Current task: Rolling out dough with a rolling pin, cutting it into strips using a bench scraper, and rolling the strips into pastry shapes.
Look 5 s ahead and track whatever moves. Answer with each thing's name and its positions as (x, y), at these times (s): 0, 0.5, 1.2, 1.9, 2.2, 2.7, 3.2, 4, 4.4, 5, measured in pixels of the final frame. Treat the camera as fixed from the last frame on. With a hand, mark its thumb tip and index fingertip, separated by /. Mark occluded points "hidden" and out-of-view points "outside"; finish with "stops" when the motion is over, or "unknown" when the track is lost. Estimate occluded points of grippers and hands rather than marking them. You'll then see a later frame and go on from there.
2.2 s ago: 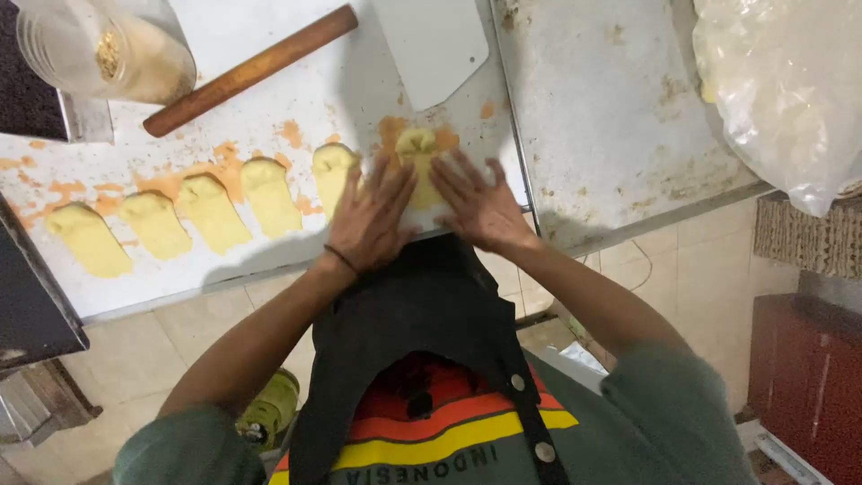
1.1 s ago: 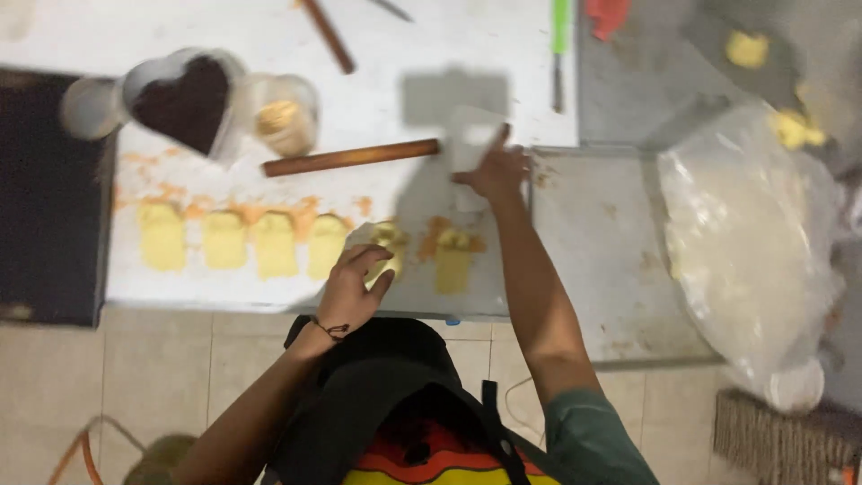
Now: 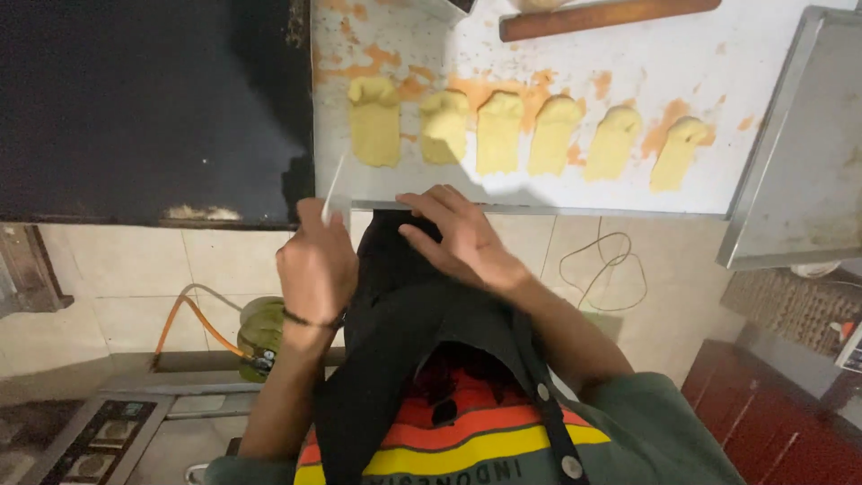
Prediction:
white plastic bench scraper: (333, 193) (327, 171) (322, 214) (262, 260) (293, 249) (338, 151) (349, 126) (373, 144) (386, 139) (434, 143)
left hand: (336, 219)/(328, 215) (330, 200)/(321, 208) (324, 237)/(308, 246) (246, 274)/(212, 299) (264, 247)/(242, 249) (347, 188)/(329, 172) (352, 166)/(346, 163) (381, 188)/(380, 187) (388, 179)/(393, 184) (431, 182)/(438, 188)
right hand: (403, 228)/(400, 200) (352, 257)/(344, 183) (355, 129)/(360, 141) (394, 214)/(410, 222) (452, 252)/(459, 264) (350, 281)/(343, 178) (362, 260)/(355, 159) (369, 247)/(355, 181) (389, 238)/(378, 163) (442, 229)/(441, 147)

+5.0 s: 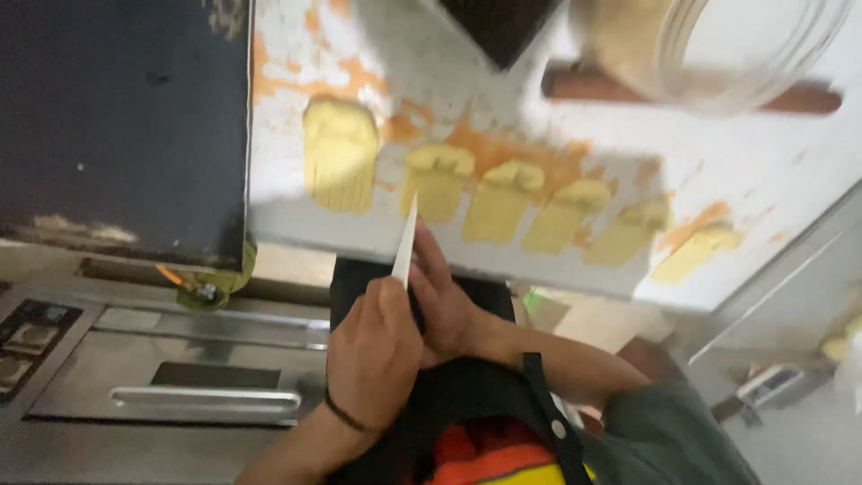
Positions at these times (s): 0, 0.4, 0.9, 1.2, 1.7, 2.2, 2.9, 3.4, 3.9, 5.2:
white plastic bench scraper: (405, 249) (412, 262) (427, 247) (440, 261) (475, 271) (496, 250) (514, 272) (523, 303) (561, 271) (583, 294)
left hand: (391, 294)/(398, 303) (411, 305)/(406, 310) (422, 295)/(431, 311) (438, 306)/(448, 327) (471, 307)/(472, 316) (480, 287)/(494, 304) (508, 304)/(515, 322) (518, 329)/(518, 362) (566, 298)/(563, 326) (589, 323)/(589, 340)
right hand: (392, 352)/(411, 266) (414, 376)/(417, 277) (422, 340)/(404, 263) (441, 309)/(443, 259) (463, 306)/(450, 268) (466, 341)/(462, 280) (492, 311)/(497, 304) (501, 371)/(535, 320) (526, 333)/(509, 281) (571, 275)/(567, 325)

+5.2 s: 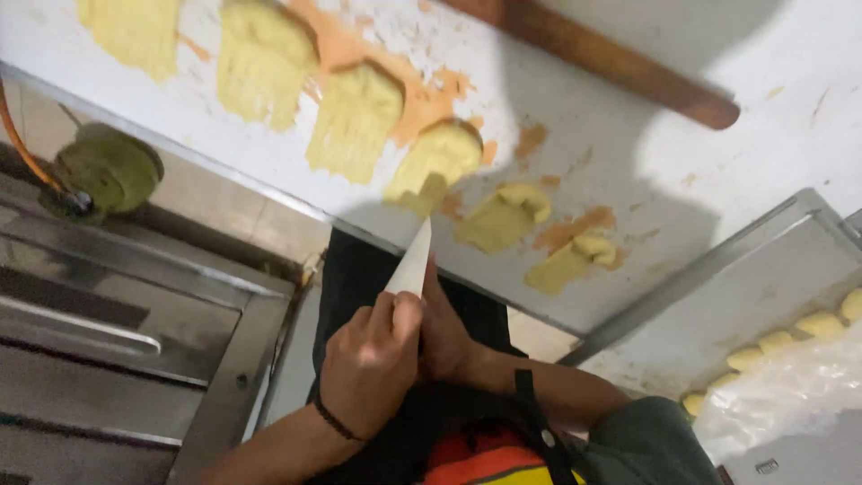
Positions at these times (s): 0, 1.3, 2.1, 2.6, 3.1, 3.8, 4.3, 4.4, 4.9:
white plastic bench scraper: (411, 267) (485, 262) (507, 308) (508, 312) (528, 308) (512, 339) (696, 247) (681, 232) (681, 232)
left hand: (408, 301)/(402, 321) (478, 296)/(487, 301) (508, 346)/(514, 349) (520, 349)/(523, 350) (545, 349)/(544, 344) (528, 377)/(528, 377) (753, 222)/(734, 201) (725, 221)/(733, 205) (573, 246)/(566, 254)
right hand: (429, 255)/(407, 308) (435, 327)/(444, 316) (489, 362)/(491, 337) (498, 337)/(503, 348) (497, 335)/(504, 347) (496, 415)/(494, 364) (612, 407)/(617, 393) (589, 372)/(593, 362) (599, 282)/(610, 270)

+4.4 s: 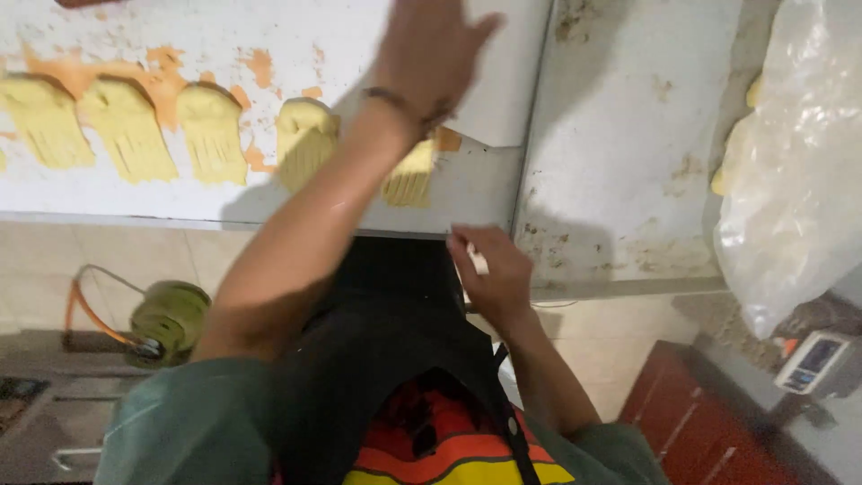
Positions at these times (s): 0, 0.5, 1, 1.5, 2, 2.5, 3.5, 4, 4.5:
yellow dough piece: (411, 172) (407, 165) (410, 155) (404, 177) (406, 188) (410, 207) outside outside outside
left hand: (479, 32)/(490, 17) (393, 142)/(382, 150) (387, 114)/(397, 117) (383, 151)/(387, 147) (384, 184)/(387, 180) (388, 217)/(384, 202) outside outside outside
right hand: (451, 242)/(451, 231) (419, 156)/(424, 140) (429, 139)/(426, 127) (441, 173)/(439, 159) (423, 201)/(426, 200) (421, 232)/(432, 218) outside outside outside

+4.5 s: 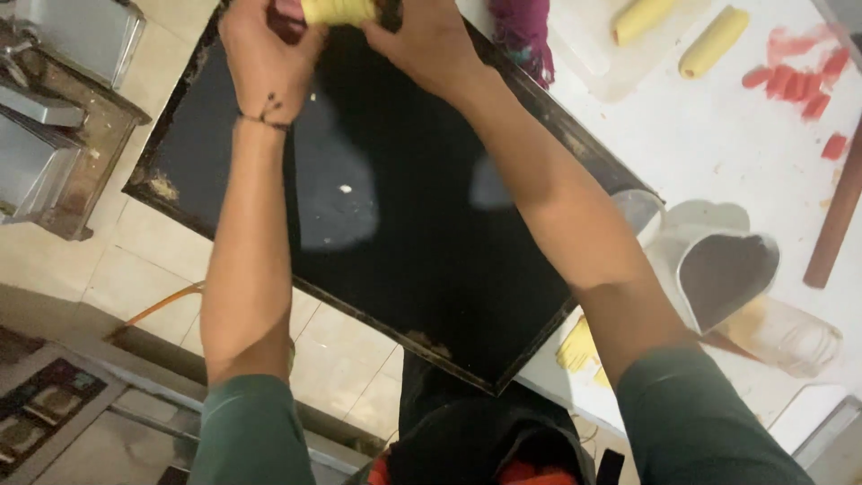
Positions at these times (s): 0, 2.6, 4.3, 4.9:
yellow dough piece: (338, 9) hidden (756, 402) (756, 402)
blue plastic bag: hidden (597, 351) (396, 263) (513, 272)
left hand: (317, 22)/(307, 18) (501, 395)/(499, 385) (393, 313)/(396, 293) (534, 308)/(541, 270)
right hand: (367, 23)/outside (593, 353)/(591, 348) (623, 369)/(631, 389) (557, 337)/(568, 313)

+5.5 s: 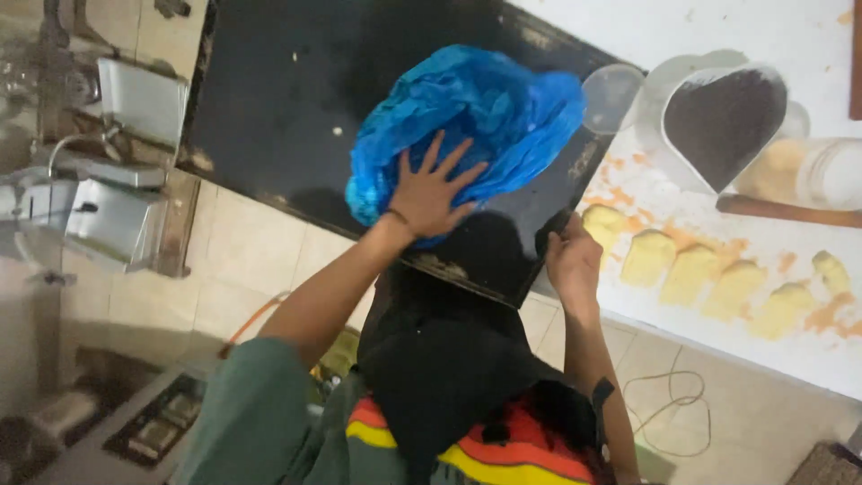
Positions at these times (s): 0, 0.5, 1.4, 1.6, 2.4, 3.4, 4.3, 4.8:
blue plastic bag: (458, 135) (378, 119) (246, 166) (247, 105) (229, 176) (412, 207) (395, 267) (325, 225)
left hand: (477, 206)/(486, 158) (411, 111)/(416, 66) (266, 159)/(257, 115) (284, 78)/(258, 37) (250, 189)/(248, 181) (453, 189)/(455, 185) (418, 254)/(422, 254) (357, 234)/(361, 232)
right hand: (554, 241)/(557, 224) (551, 242)/(566, 221) (553, 246)/(570, 228) (552, 245)/(571, 226) (552, 239)/(572, 222) (555, 242)/(570, 212) stops

